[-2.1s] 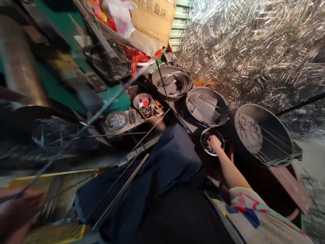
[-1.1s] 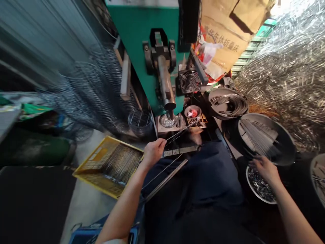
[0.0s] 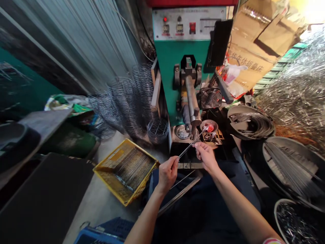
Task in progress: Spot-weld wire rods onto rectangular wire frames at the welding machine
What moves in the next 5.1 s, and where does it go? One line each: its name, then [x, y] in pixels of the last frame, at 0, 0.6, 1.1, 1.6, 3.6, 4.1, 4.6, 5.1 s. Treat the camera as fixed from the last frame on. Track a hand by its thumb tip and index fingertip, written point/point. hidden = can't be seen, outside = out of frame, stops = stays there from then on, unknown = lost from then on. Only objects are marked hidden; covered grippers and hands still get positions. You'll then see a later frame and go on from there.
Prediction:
rectangular wire frame with crossbar: [190, 146] [188, 142] [188, 141] [190, 139] hidden hidden hidden hidden
rectangular wire frame: [182, 180] [182, 180] [182, 180] [182, 180] [182, 180] [176, 185] [183, 164] [220, 155]
left hand: [177, 161]/[180, 160] [175, 158]/[178, 158] [175, 155]/[178, 155] [177, 151]/[179, 152] unknown
right hand: [195, 144]/[194, 147] [193, 141]/[193, 145] [192, 139]/[193, 143] [195, 137]/[196, 142] [191, 200]/[192, 202] [233, 166]/[232, 164] [286, 183]/[295, 186] [288, 183]/[289, 181]

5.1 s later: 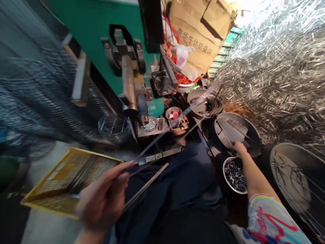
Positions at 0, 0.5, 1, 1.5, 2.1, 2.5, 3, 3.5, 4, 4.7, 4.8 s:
rectangular wire frame: [165, 142] [167, 179] [162, 171] [164, 165] [172, 160] [172, 160] [167, 160] stops
straight wire rod: hidden [230, 137] [210, 139] [174, 163] [146, 175] [157, 164] [172, 160] [158, 171] [159, 169] [157, 164] [157, 164]
left hand: [130, 172]/[135, 162] [125, 235]/[122, 211] [117, 240]/[112, 216] [126, 224]/[118, 203] [138, 217]/[130, 195] [135, 218]/[128, 195] [128, 225]/[120, 201] [128, 233]/[118, 207] [130, 234]/[118, 207] [129, 230]/[117, 204] [129, 230]/[116, 205]
right hand: [231, 147]/[232, 145] [236, 142]/[233, 141] [215, 158]/[212, 142] [184, 189]/[174, 172] [167, 211]/[154, 194] [170, 200]/[159, 185] [178, 191]/[170, 174] [176, 209]/[159, 194] [179, 208]/[161, 193] stops

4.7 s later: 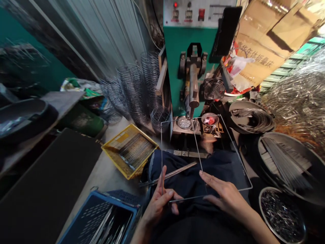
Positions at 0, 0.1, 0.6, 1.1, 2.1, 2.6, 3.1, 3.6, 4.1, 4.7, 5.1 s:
rectangular wire frame: [199, 157] [199, 156] [197, 150] [194, 138] [183, 104] [182, 101] [182, 104] [195, 153] [204, 157] [196, 139] [203, 139]
straight wire rod: [198, 152] [198, 153] [197, 149] [194, 138] [181, 101] [180, 99] [181, 101] [195, 154] [205, 155] hidden hidden
left hand: [172, 190]/[163, 169] [172, 190]/[162, 170] [172, 178]/[168, 160] [171, 162]/[166, 151] [170, 122]/[163, 116] [169, 121]/[160, 116] [169, 120]/[162, 115] [169, 177]/[167, 160] [161, 140]/[165, 144] [197, 138]/[195, 138] [194, 142]/[191, 141]
right hand: [209, 196]/[200, 174] [209, 197]/[200, 174] [202, 190]/[193, 165] [200, 168]/[194, 151] [186, 110]/[189, 111] unknown

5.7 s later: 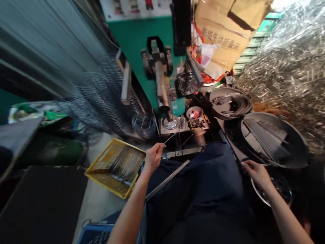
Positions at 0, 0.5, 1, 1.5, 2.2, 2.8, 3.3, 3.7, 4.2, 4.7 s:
rectangular wire frame: [174, 142] [171, 134] [168, 131] [167, 128] [165, 126] [170, 122] [168, 125] [161, 139] [65, 188] hidden
short metal pin: [241, 163] [176, 132] [170, 129] [169, 127] [168, 126] [172, 121] [172, 123] hidden hidden hidden
left hand: [162, 146]/[165, 147] [159, 149]/[163, 149] [157, 148]/[162, 148] [157, 148]/[161, 144] [156, 145]/[160, 143] [160, 139]/[164, 138] [157, 137]/[162, 137] [157, 147]/[161, 146] [67, 201]/[81, 193] [108, 185]/[108, 185]
right hand: [240, 161]/[242, 165] [176, 132]/[179, 136] [170, 129]/[173, 133] [169, 127]/[173, 131] [167, 125]/[171, 130] [173, 121]/[176, 126] [174, 123]/[175, 127] [183, 164]/[186, 168] [180, 182]/[180, 182] [180, 182]/[180, 183]

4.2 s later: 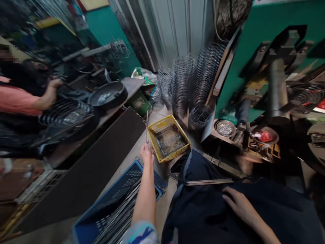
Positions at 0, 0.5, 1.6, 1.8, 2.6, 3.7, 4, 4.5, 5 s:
rectangular wire frame: hidden hidden [215, 171] [215, 157] hidden [254, 179] [259, 183] [263, 187] [253, 182]
straight wire rod: hidden hidden hidden hidden hidden outside [283, 199] [246, 177] [262, 182]
left hand: [146, 141]/[151, 141] [162, 147]/[160, 146] [199, 169]/[193, 173] [201, 155]/[197, 156] unknown
right hand: [224, 196]/[221, 194] [223, 196]/[220, 195] outside outside outside outside [282, 233]/[278, 206] [254, 223]/[247, 199] [264, 231]/[261, 207]

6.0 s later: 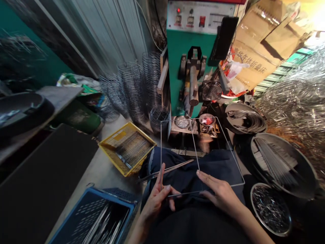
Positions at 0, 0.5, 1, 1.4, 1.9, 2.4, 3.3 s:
rectangular wire frame: [197, 155] [197, 153] [196, 151] [192, 129] [184, 102] stops
straight wire rod: [196, 152] [196, 149] [196, 149] [192, 132] [184, 101] stops
left hand: [169, 185]/[161, 167] [169, 183]/[162, 164] [170, 182]/[162, 165] [170, 154]/[163, 142] [168, 118]/[161, 110] stops
right hand: [205, 191]/[196, 173] [205, 188]/[197, 171] [205, 187]/[197, 169] [196, 158]/[195, 142] [194, 118]/[195, 111] [185, 111]/[189, 115] [189, 111]/[191, 113]

